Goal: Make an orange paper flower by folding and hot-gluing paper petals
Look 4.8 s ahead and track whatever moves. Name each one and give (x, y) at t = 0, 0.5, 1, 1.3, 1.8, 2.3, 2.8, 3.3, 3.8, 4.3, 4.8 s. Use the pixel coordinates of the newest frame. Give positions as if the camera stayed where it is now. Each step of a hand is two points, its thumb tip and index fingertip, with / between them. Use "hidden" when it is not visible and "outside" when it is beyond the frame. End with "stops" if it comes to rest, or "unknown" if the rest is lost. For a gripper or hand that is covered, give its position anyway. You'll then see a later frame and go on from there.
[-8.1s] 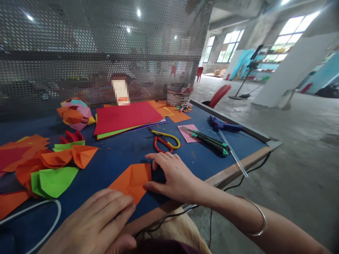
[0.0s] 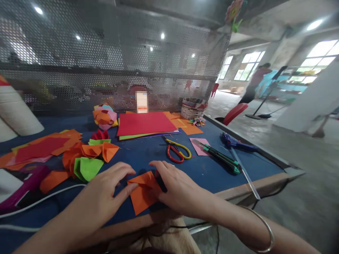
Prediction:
folded orange paper petal: (144, 191) (138, 163) (132, 154) (130, 150) (131, 151) (129, 154) (136, 147) (137, 147) (133, 153) (129, 157) (125, 161)
left hand: (138, 183)/(136, 176) (132, 156)/(137, 146) (129, 152)/(126, 147) (125, 148)/(120, 144) (126, 143)/(123, 147) (134, 155)/(130, 152) (131, 149)/(126, 140) (129, 149)/(127, 135) (128, 152)/(138, 140) (132, 149)/(131, 137) (128, 145)/(122, 135)
right hand: (157, 190)/(149, 166) (140, 150)/(129, 142) (139, 150)/(138, 139) (133, 156)/(134, 145) (132, 155)/(130, 156) (131, 160)/(129, 161) (137, 149)/(137, 151) (134, 147)/(139, 150) (131, 157)/(133, 156) (132, 160)/(133, 162) (130, 165)/(134, 167)

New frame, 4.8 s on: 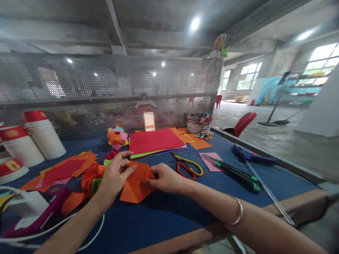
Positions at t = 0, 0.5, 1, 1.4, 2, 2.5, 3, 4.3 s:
folded orange paper petal: (137, 181) (146, 165) (146, 163) (146, 165) (148, 169) (148, 170) (148, 171) (147, 166)
left hand: (140, 165)/(134, 155) (145, 168)/(137, 155) (141, 170)/(139, 156) (141, 170)/(140, 159) (141, 169)/(141, 157) (141, 171)/(141, 157) (140, 169)/(141, 158) (139, 169)/(144, 162)
right hand: (142, 185)/(146, 187) (147, 166)/(149, 169) (147, 167)/(148, 167) (145, 166)/(148, 168) (145, 166)/(146, 167) (144, 169)/(146, 168) (145, 163)/(145, 167) (142, 171)/(147, 171)

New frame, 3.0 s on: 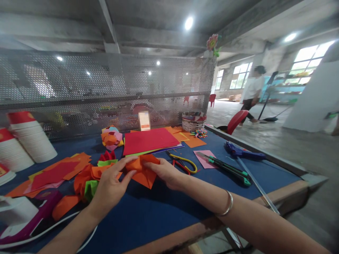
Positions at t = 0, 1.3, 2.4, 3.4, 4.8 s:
left hand: (135, 169)/(136, 158) (134, 169)/(139, 161) (137, 171)/(140, 169) (134, 168)/(133, 174) (136, 170)/(135, 172)
right hand: (140, 163)/(140, 167) (137, 170)/(142, 170) (139, 168)/(142, 173) (146, 171)/(141, 172) (146, 168)/(143, 166)

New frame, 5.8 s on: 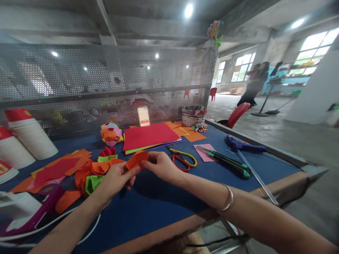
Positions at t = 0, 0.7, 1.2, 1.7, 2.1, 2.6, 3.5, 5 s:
folded orange paper petal: (137, 160) (132, 174) (134, 169) (134, 166) (134, 166) (131, 172) (133, 171) (135, 168)
left hand: (146, 169)/(135, 176) (131, 172)/(134, 167) (143, 174)/(138, 171) (143, 178)/(136, 173) (141, 169)/(139, 164) (139, 166)/(136, 167) (140, 174)/(138, 171) (138, 172)/(134, 177)
right hand: (141, 162)/(141, 165) (139, 172)/(142, 176) (141, 165)/(145, 171) (141, 164)/(145, 169) (141, 165)/(145, 170) (141, 167)/(143, 172) (140, 169)/(137, 164) (143, 168)/(142, 170)

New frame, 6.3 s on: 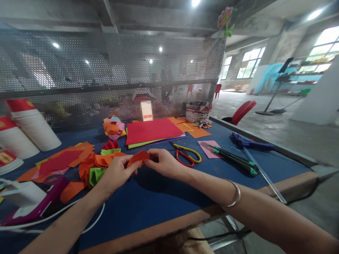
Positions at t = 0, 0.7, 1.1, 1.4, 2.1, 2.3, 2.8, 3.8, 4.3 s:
folded orange paper petal: (138, 159) (138, 163) (139, 161) (139, 162) (136, 160) (136, 159) (138, 159) (143, 155) (142, 153)
left hand: (144, 162)/(139, 170) (136, 163)/(142, 162) (137, 165)/(142, 160) (144, 163)/(142, 159) (142, 161)/(142, 157) (141, 161)/(141, 157) (142, 163)/(142, 164) (138, 156)/(137, 167) (140, 158)/(134, 172)
right hand: (145, 161)/(145, 164) (146, 164)/(147, 171) (147, 163)/(147, 167) (149, 160)/(145, 161) (147, 160)/(141, 158) (145, 160)/(144, 163) (147, 161)/(145, 164) (154, 156)/(146, 158) (153, 154)/(147, 155)

